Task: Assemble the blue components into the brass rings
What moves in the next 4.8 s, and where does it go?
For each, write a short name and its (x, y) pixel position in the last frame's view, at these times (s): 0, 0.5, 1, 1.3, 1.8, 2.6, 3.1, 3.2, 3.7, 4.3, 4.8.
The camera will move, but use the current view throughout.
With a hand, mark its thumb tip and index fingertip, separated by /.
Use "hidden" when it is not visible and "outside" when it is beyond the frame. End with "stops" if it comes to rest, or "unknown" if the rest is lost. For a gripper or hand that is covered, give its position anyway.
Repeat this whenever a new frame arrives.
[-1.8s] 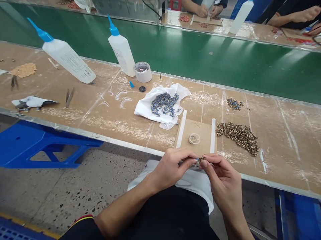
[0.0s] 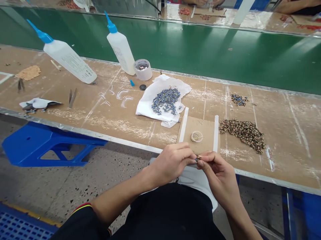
small blue component: (196, 159) (200, 158) (199, 160) (196, 164) (191, 162) (196, 159) (200, 162) (202, 163) (198, 161) (238, 101) hidden
small brass ring: (199, 157) (203, 156) (202, 158) (198, 162) (193, 161) (200, 159) (203, 161) (205, 163) (200, 161) (240, 101) hidden
left hand: (196, 158)/(195, 163) (198, 159)/(198, 164) (193, 158)/(193, 167) (185, 160)/(189, 169) (183, 161)/(185, 170) (197, 163)/(194, 167) (193, 159)/(193, 168) (192, 160)/(192, 169) (187, 161)/(191, 169) (167, 135)/(166, 141) (162, 113)/(164, 117)
right hand: (200, 162)/(200, 164) (206, 161)/(204, 159) (203, 161)/(202, 164) (200, 163)/(201, 170) (197, 163)/(199, 170) (201, 160)/(201, 161) (205, 164)/(206, 168) (205, 165)/(208, 171) (200, 162)/(204, 170) (239, 102)/(239, 106) (247, 125)/(246, 129)

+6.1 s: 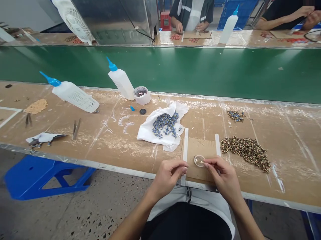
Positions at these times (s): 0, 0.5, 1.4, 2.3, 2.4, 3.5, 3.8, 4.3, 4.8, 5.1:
small blue component: (188, 167) (196, 172) (197, 172) (197, 171) (198, 171) (194, 171) (195, 171) (195, 171) (204, 172) (213, 170)
small brass ring: hidden hidden hidden hidden hidden hidden hidden hidden (226, 164) (222, 172)
thin wooden toothpick: (202, 163) (200, 159) (204, 169) (203, 171) (204, 171) hidden hidden hidden hidden hidden
left hand: (186, 167)/(189, 170) (195, 173)/(197, 174) (196, 175)/(198, 177) (197, 174)/(199, 176) (197, 174)/(199, 176) (194, 173)/(196, 174) (193, 174)/(196, 174) (196, 174)/(197, 175) (204, 175)/(206, 174) (211, 173)/(214, 171)
right hand: (206, 164)/(203, 165) (206, 156)/(202, 159) (212, 167)/(209, 168) (210, 170)/(208, 171) (210, 170)/(207, 171) (222, 158)/(221, 152) (229, 154)/(224, 150) (226, 160)/(227, 166) (228, 164)/(227, 164) (226, 175)/(224, 170)

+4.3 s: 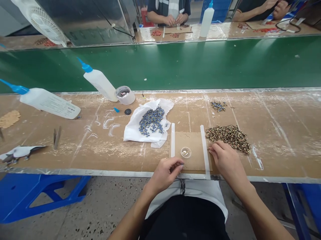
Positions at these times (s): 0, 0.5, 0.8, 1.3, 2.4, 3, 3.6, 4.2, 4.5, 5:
small blue component: (183, 164) (188, 164) (194, 160) (199, 155) (213, 164) (180, 209) (170, 181) (178, 164) (182, 168) (196, 162)
small brass ring: hidden (211, 153) (203, 161) (203, 152) (215, 161) (183, 206) (175, 178) (180, 163) (184, 166) (200, 161)
left hand: (183, 167)/(185, 168) (188, 167)/(190, 165) (192, 163)/(195, 162) (198, 157)/(201, 158) (207, 160)/(210, 171) (175, 216)/(184, 212) (161, 182)/(163, 198) (172, 168)/(173, 179) (185, 168)/(184, 186) (196, 165)/(197, 176)
right hand: (212, 150)/(212, 155) (213, 153)/(212, 153) (206, 163)/(205, 159) (205, 158)/(205, 157) (218, 162)/(226, 173) (191, 213)/(188, 208) (178, 181)/(184, 196) (185, 165)/(182, 166) (192, 169)/(184, 167) (202, 162)/(199, 162)

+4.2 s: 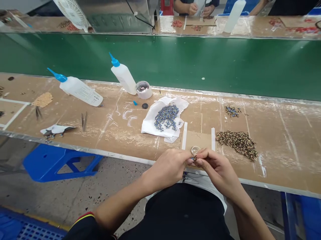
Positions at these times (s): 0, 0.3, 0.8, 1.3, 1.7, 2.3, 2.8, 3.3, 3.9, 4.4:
small blue component: (193, 159) (197, 162) (210, 159) (211, 160) (213, 161) (211, 163) (209, 161) (203, 164) (199, 165) (199, 170)
small brass ring: (195, 158) (200, 161) (213, 159) (214, 159) (216, 160) (215, 163) (211, 161) (205, 163) (201, 163) (201, 168)
left hand: (187, 161)/(188, 170) (200, 163)/(196, 177) (210, 162)/(210, 171) (209, 161)/(209, 168) (205, 160)/(207, 171) (200, 162)/(205, 172) (214, 162)/(207, 176) (205, 166)/(200, 178) (197, 165)/(194, 178) (193, 170)/(194, 185)
right hand: (199, 160)/(196, 161) (206, 164)/(200, 162) (215, 160)/(213, 160) (216, 162)/(216, 163) (218, 162)/(225, 169) (218, 163)/(228, 174) (217, 164)/(212, 161) (209, 164)/(206, 165) (205, 166)/(204, 170) (203, 170)/(205, 177)

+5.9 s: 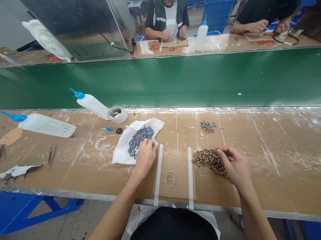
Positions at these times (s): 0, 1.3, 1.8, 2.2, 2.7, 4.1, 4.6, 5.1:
small blue component: hidden (145, 168) (159, 192) (164, 196) (170, 197) (172, 194) stops
thin wooden toothpick: hidden (175, 184) (171, 184) (169, 183) (180, 188) (176, 193) (180, 186) hidden
left hand: (154, 147)/(155, 148) (145, 171)/(147, 171) (157, 195)/(160, 195) (163, 199)/(166, 196) (170, 199)/(171, 197) (171, 197)/(173, 197) (171, 197)/(172, 196) (168, 194)/(170, 195)
right hand: (218, 151)/(218, 154) (177, 188)/(178, 181) (174, 185)/(172, 183) (173, 182)/(169, 183) (188, 187)/(186, 186) (181, 192)/(179, 192) (185, 188)/(183, 187) (200, 176)/(199, 172)

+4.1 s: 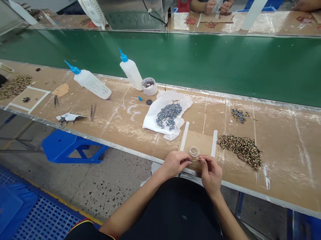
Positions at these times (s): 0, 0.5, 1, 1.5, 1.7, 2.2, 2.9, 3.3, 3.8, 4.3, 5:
small blue component: (192, 161) (191, 161) (190, 159) (185, 157) (182, 154) (192, 156) (197, 158) (199, 153) (202, 163) (205, 163) (205, 164)
small brass ring: hidden hidden hidden hidden hidden (206, 158) (200, 157) (202, 153) (206, 162) (209, 161) (208, 164)
thin wooden toothpick: (197, 160) (203, 155) hidden hidden hidden hidden hidden hidden hidden hidden hidden
left hand: (191, 163)/(192, 164) (191, 162)/(191, 162) (189, 160)/(190, 161) (185, 158)/(185, 159) (182, 156)/(183, 157) (191, 157)/(193, 157) (197, 161)/(199, 163) (195, 153)/(195, 156) (195, 155)/(196, 166) (203, 161)/(201, 168) (198, 161)/(200, 168)
right hand: (202, 160)/(199, 160) (208, 157)/(205, 156) (224, 151)/(222, 149) (222, 151)/(220, 148) (224, 151)/(220, 149) (209, 162)/(209, 156) (202, 162)/(200, 159) (203, 156)/(202, 159) (208, 163)/(212, 171) (211, 165)/(211, 169) (210, 167)/(208, 171)

